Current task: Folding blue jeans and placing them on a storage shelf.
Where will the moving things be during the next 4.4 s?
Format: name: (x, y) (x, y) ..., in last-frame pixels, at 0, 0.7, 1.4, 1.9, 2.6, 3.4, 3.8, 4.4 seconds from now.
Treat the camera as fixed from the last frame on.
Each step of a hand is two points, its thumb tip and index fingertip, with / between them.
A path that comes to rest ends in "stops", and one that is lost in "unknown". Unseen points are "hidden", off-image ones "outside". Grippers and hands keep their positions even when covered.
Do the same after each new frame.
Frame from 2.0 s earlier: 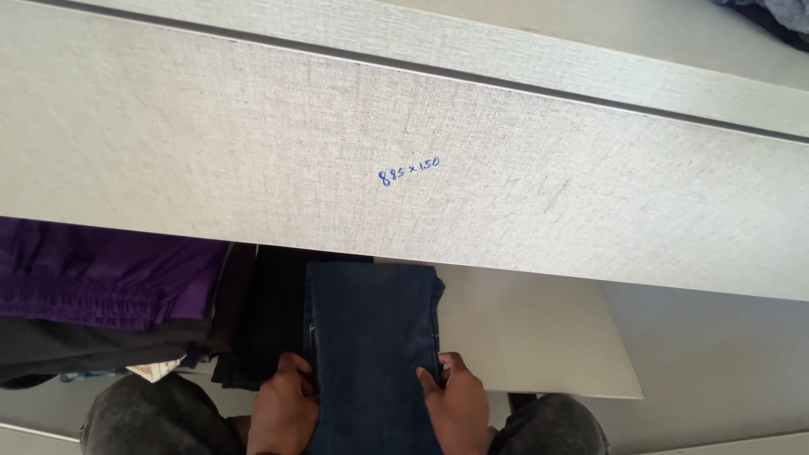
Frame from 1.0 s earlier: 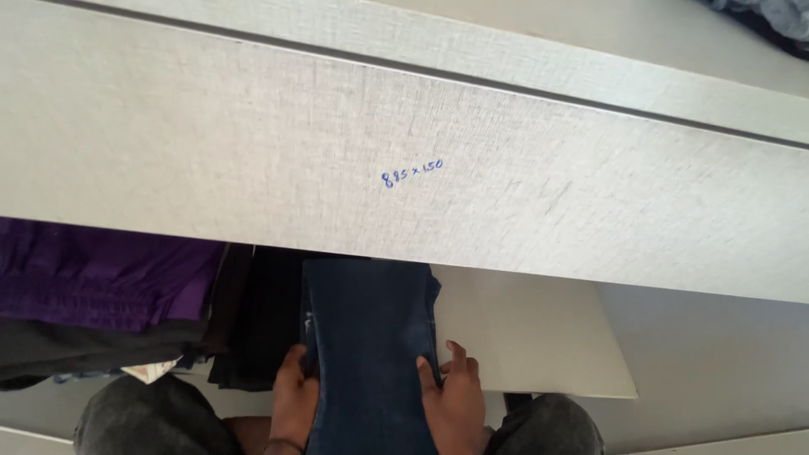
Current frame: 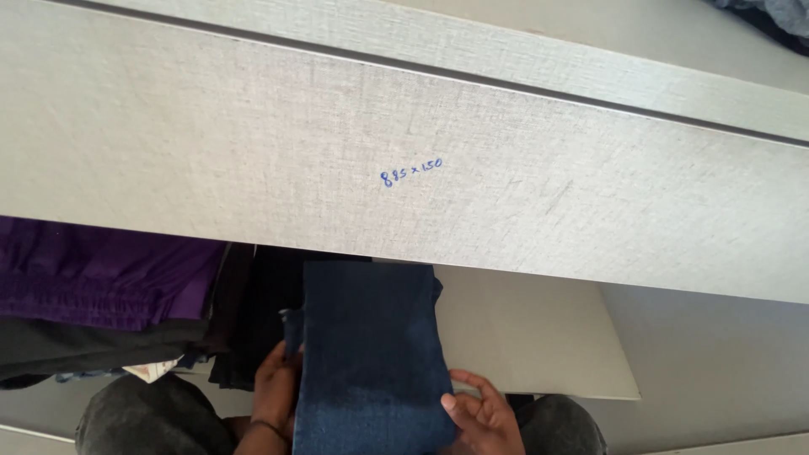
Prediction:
left hand: (299, 348)/(302, 339) (319, 317)/(329, 313) (317, 298)/(334, 304) (392, 372)/(375, 330) (367, 375)/(322, 342) (405, 333)/(387, 288) (371, 300)/(345, 269) (382, 343)/(369, 299)
right hand: (448, 400)/(452, 376) (423, 418)/(411, 395) (407, 435)/(422, 421) (379, 363)/(395, 332) (401, 347)/(446, 325) (361, 313)/(373, 285) (393, 297)/(425, 275) (374, 314)/(391, 298)

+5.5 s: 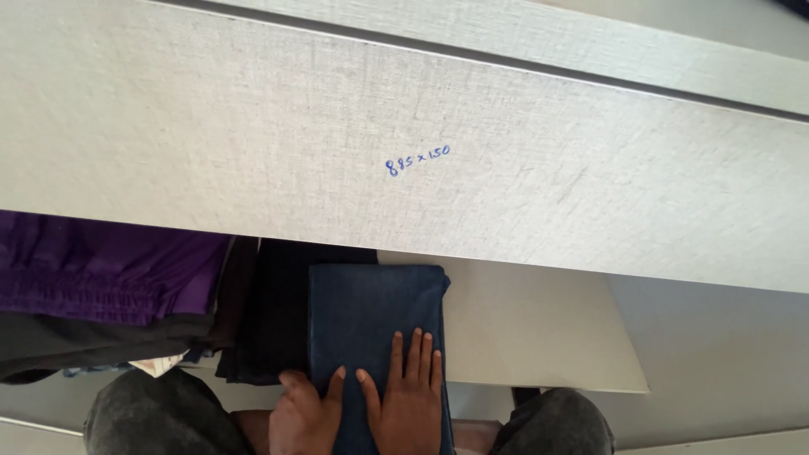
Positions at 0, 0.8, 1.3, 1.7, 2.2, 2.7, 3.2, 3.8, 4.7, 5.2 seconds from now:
folded blue jeans: (377, 358) (380, 350) (403, 361) (386, 353) (385, 358) stops
left hand: (339, 371)/(300, 388) (491, 382)/(471, 331) (363, 361)/(322, 371) (340, 377)/(323, 366) (327, 357)/(306, 361) (335, 366)/(325, 376) (323, 371)/(292, 381) (373, 326)/(334, 289) (368, 292)/(339, 260) (378, 332)/(358, 286)

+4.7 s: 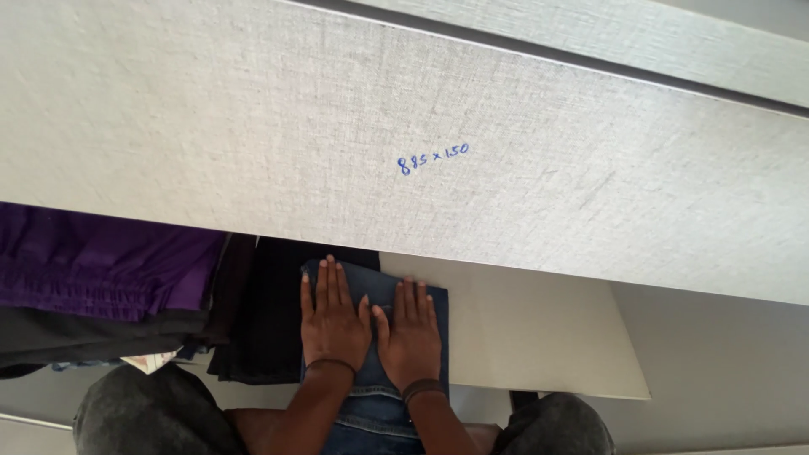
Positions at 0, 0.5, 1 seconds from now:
left hand: (367, 299)/(337, 265) (376, 342)/(356, 293) (364, 326)/(328, 290)
right hand: (379, 309)/(405, 284) (366, 313)/(400, 281) (402, 329)/(436, 298)

